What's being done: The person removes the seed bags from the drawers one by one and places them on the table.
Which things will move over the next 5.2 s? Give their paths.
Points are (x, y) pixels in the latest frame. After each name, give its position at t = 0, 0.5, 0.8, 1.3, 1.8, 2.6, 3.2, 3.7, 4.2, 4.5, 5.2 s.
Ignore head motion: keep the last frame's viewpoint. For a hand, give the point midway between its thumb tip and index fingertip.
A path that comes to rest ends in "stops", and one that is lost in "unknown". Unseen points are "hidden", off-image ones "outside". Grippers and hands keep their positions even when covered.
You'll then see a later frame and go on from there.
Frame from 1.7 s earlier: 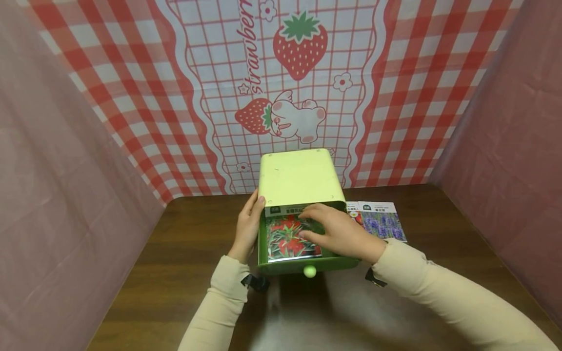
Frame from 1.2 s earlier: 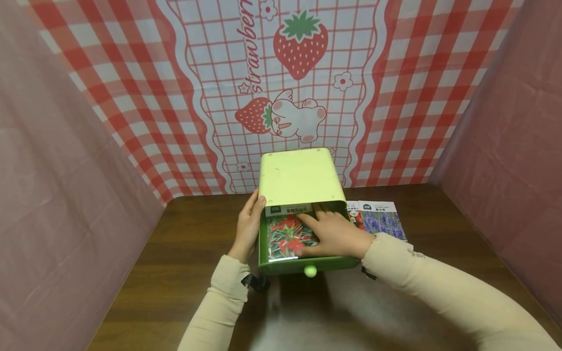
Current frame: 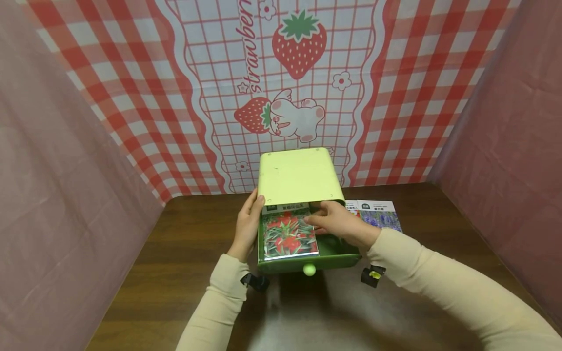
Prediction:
red flower seed packet: (290, 231) (291, 233) (291, 232) (295, 229) (301, 235) (327, 241) (383, 179) (410, 189) (412, 207) (413, 215) (413, 221)
right hand: (314, 211) (309, 225) (308, 230) (320, 220) (323, 225) (341, 224) (402, 179) (430, 189) (434, 205) (437, 215) (432, 222)

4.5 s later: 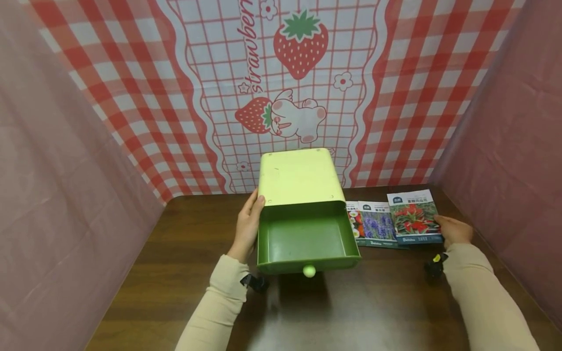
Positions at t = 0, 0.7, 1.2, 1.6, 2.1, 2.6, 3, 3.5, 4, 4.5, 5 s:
right hand: (438, 216) (433, 224) (438, 225) (436, 226) (435, 227) (421, 207) (391, 195) (358, 214) (339, 253) (321, 276) (314, 278)

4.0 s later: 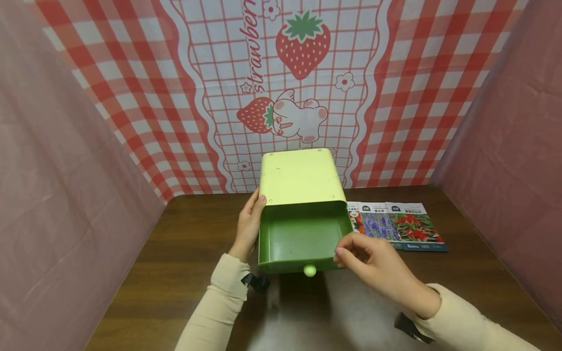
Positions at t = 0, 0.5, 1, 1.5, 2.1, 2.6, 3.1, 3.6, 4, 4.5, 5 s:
green drawer with round knob: (308, 242) (308, 242) (308, 241) (308, 241) (306, 232) (304, 220) (304, 211) stops
right hand: (340, 253) (322, 275) (314, 277) (313, 275) (309, 257) (307, 236) (306, 220) (306, 218) (311, 231) (308, 238) (306, 236)

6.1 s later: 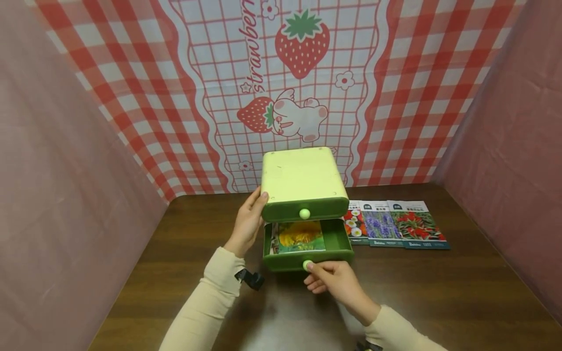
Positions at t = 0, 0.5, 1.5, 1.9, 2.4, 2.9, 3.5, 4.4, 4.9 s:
green drawer with round knob: (307, 248) (310, 256) stops
yellow flower seed packet: (300, 235) (300, 235) (300, 235) (300, 235) (300, 235) (300, 235) (301, 247) (292, 249) (293, 250)
right hand: (310, 266) (314, 281) (318, 290) (325, 291) (339, 242) (318, 238) (311, 246) (306, 245) (312, 233)

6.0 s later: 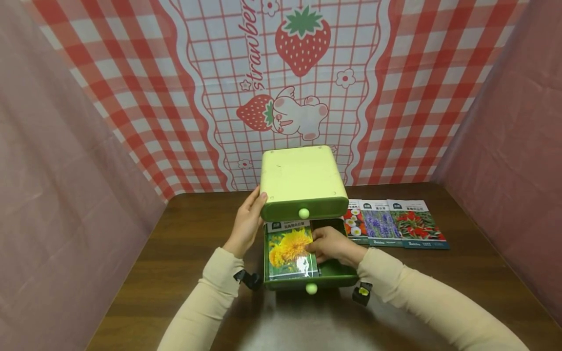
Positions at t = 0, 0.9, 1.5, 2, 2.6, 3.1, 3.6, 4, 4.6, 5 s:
yellow flower seed packet: (291, 249) (296, 245) (315, 259) (341, 266) (381, 260) (382, 258) (375, 262) (372, 265) (369, 268) (368, 270)
right hand: (313, 247) (319, 243) (341, 253) (360, 260) (402, 260) (398, 260) (388, 266) (385, 269) stops

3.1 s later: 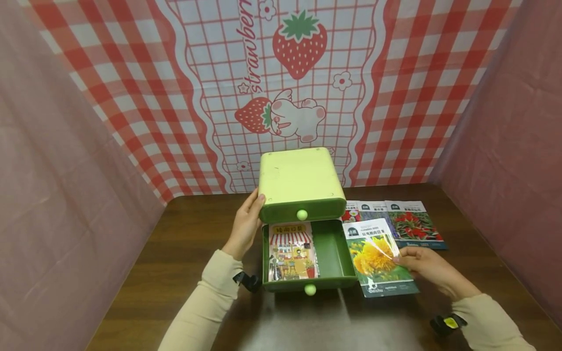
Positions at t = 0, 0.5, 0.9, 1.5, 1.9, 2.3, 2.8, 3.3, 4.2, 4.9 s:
yellow flower seed packet: (378, 256) (371, 261) (367, 264) (364, 266) (363, 268) (359, 276) stops
right hand: (396, 260) (386, 266) (384, 270) (383, 273) (383, 273) (385, 260) (367, 233) (317, 242) (301, 250) (300, 248)

